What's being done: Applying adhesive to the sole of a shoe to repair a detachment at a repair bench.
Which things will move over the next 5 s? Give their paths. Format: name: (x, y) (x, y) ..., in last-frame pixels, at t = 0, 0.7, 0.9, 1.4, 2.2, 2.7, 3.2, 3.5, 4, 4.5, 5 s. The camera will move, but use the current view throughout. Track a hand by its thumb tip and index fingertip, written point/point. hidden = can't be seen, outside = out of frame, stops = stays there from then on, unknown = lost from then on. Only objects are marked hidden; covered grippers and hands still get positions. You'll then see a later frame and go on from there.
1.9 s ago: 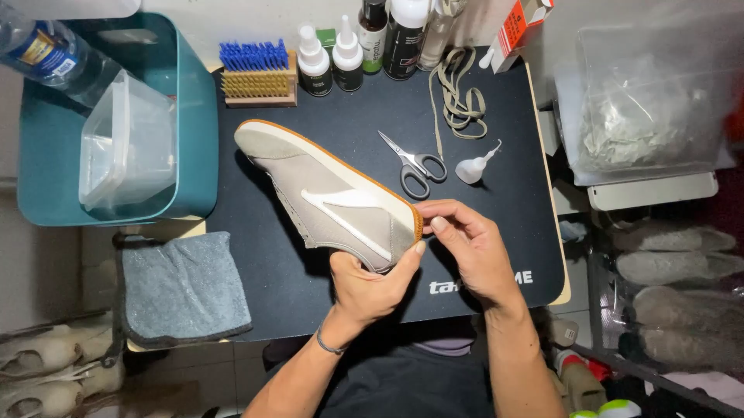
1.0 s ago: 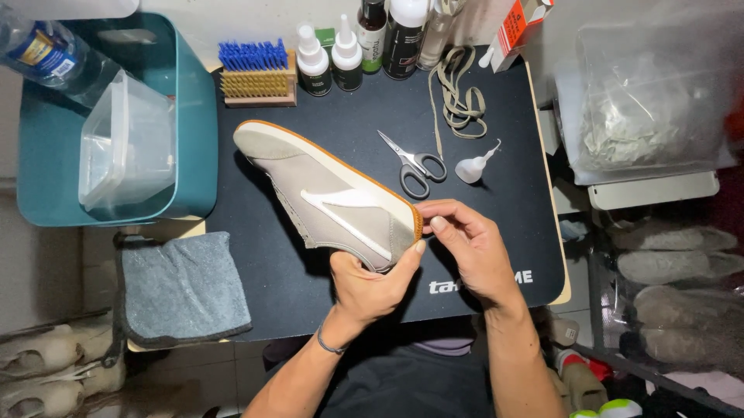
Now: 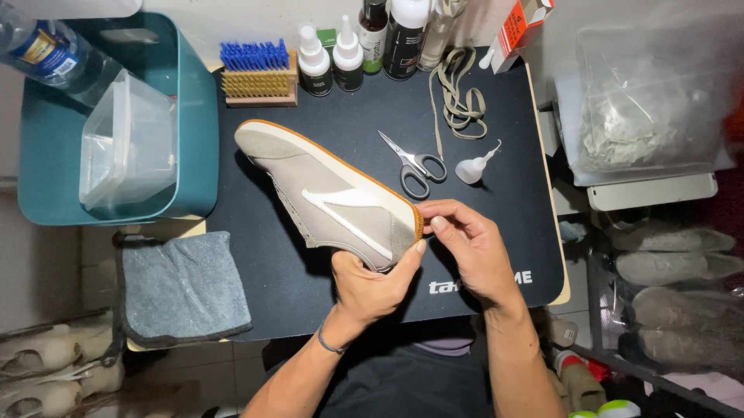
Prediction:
left hand: (413, 255)/(403, 259) (414, 254)/(404, 256) (415, 251)/(405, 256) (417, 250)/(405, 248) (414, 256)/(403, 254) (416, 250)/(406, 246) (426, 244)/(409, 245) (411, 243)/(401, 260) (414, 238)/(407, 254) (418, 226)/(411, 246) (419, 235)/(414, 254)
right hand: (431, 217)/(418, 211) (432, 217)/(419, 211) (432, 217)/(419, 211) (432, 217)/(419, 211) (431, 217)/(418, 210) (428, 230)/(417, 206) (430, 226)/(422, 197) (429, 226)/(424, 190) (423, 232)/(423, 193) (421, 230)/(421, 201) (420, 233)/(422, 203)

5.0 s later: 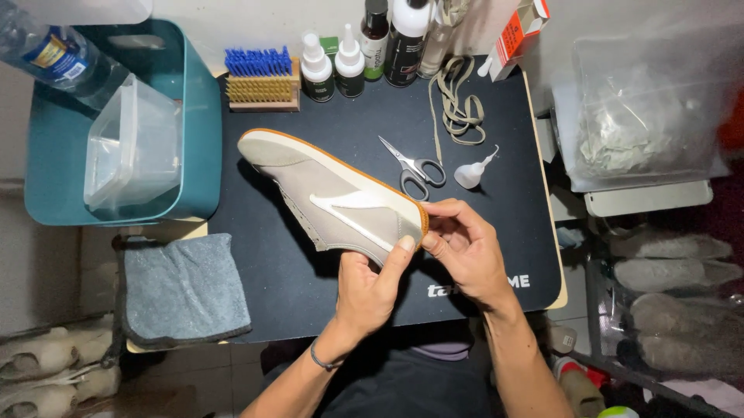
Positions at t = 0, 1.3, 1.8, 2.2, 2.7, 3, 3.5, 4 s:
left hand: (417, 237)/(412, 256) (418, 256)/(412, 253) (408, 251)/(405, 254) (405, 248)/(399, 256) (394, 248)/(387, 266) (396, 249)/(385, 270) (401, 258)/(396, 269) (407, 260)/(393, 267)

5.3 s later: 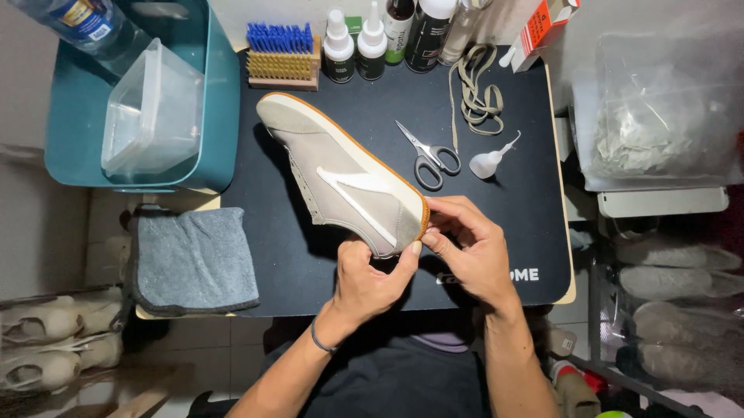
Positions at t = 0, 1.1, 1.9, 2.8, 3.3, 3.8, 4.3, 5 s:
grey sneaker with orange sole: (346, 178) (346, 178) (348, 178) (369, 144) (356, 169) (356, 178) stops
left hand: (407, 250)/(391, 260) (407, 257)/(370, 260) (416, 248)/(387, 263) (428, 218)/(413, 221) (438, 219)/(412, 239) (438, 224)/(421, 218) (429, 235)/(415, 240) (429, 225)/(416, 226)
right hand: (418, 233)/(424, 198) (416, 241)/(422, 206) (422, 235)/(423, 201) (420, 233)/(451, 180) (418, 237)/(442, 182) (437, 237)/(440, 184) (443, 237)/(441, 187) (445, 225)/(447, 193)

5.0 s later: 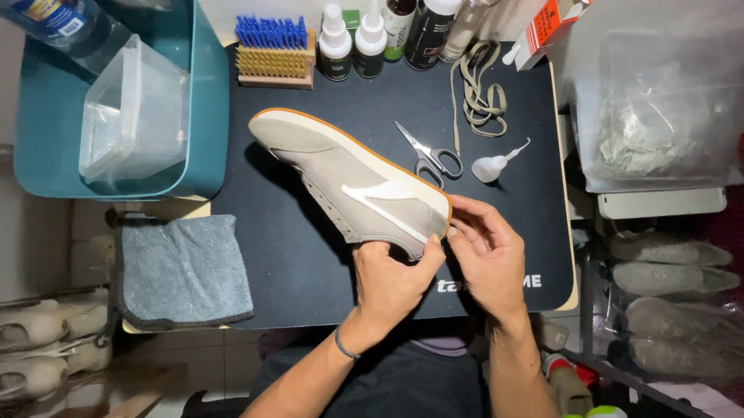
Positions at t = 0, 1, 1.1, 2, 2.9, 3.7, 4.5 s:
grey sneaker with orange sole: (357, 183) (354, 177) (350, 175) (334, 169) (342, 171) (379, 218) (360, 254)
left hand: (432, 236)/(418, 236) (408, 256)/(397, 259) (400, 252)/(394, 260) (396, 238)/(380, 232) (415, 246)/(374, 227) (421, 205)/(421, 150) (371, 164)/(369, 192)
right hand: (448, 234)/(450, 201) (430, 233)/(442, 192) (422, 234)/(431, 181) (409, 226)/(418, 196) (417, 234)/(426, 168) (460, 195)/(458, 120) (442, 160)/(411, 130)

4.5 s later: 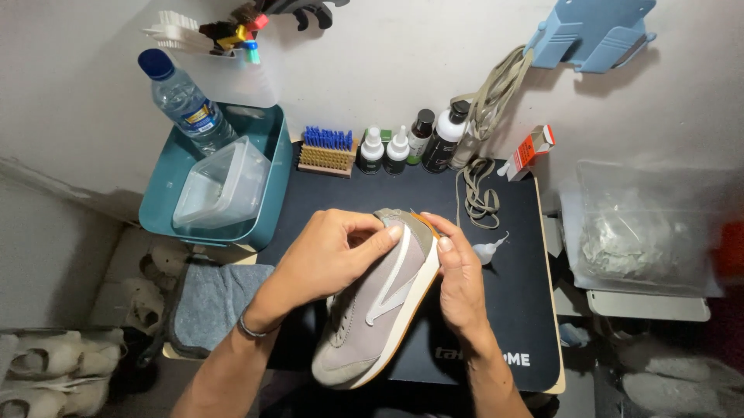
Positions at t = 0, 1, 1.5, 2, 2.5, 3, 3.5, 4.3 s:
grey sneaker with orange sole: (378, 298) (390, 321) (397, 317) (389, 319) (385, 314) (383, 316) (389, 319) (388, 307)
small translucent glue bottle with thin nozzle: (486, 251) (486, 251) (486, 251) (486, 251) (486, 251) (486, 251) (484, 250) (484, 271)
left hand: (394, 233)/(390, 252) (389, 247)/(411, 233) (385, 245)/(422, 228) (404, 262)/(425, 241) (407, 256)/(419, 239) (401, 253)/(409, 240) (386, 258)/(412, 235) (366, 246)/(401, 223)
right hand: (443, 237)/(423, 215) (441, 242)/(414, 233) (451, 254)/(425, 243) (441, 263)/(435, 257) (433, 258)/(432, 256) (479, 262)/(462, 271) (463, 255)/(486, 239) (468, 274)/(486, 264)

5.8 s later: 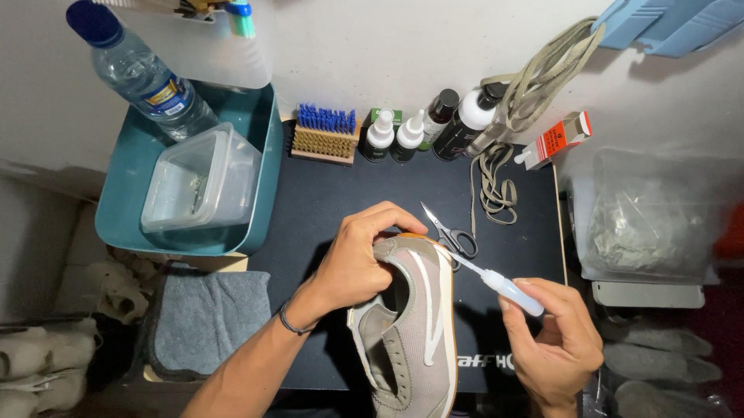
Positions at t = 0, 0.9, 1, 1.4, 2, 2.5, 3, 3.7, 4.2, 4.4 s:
small translucent glue bottle with thin nozzle: (509, 290) (515, 305) (516, 305) (514, 306) (513, 309) (514, 313) (515, 314) (522, 308) (537, 279) (519, 267)
right hand: (508, 293)/(520, 285) (512, 306)/(530, 301) (513, 311)/(530, 300) (511, 306)/(527, 300) (512, 310)/(527, 302) (513, 313)/(529, 307) (514, 315)/(529, 306) (520, 312)/(535, 304) (535, 289)/(547, 280) (516, 276)/(532, 277)

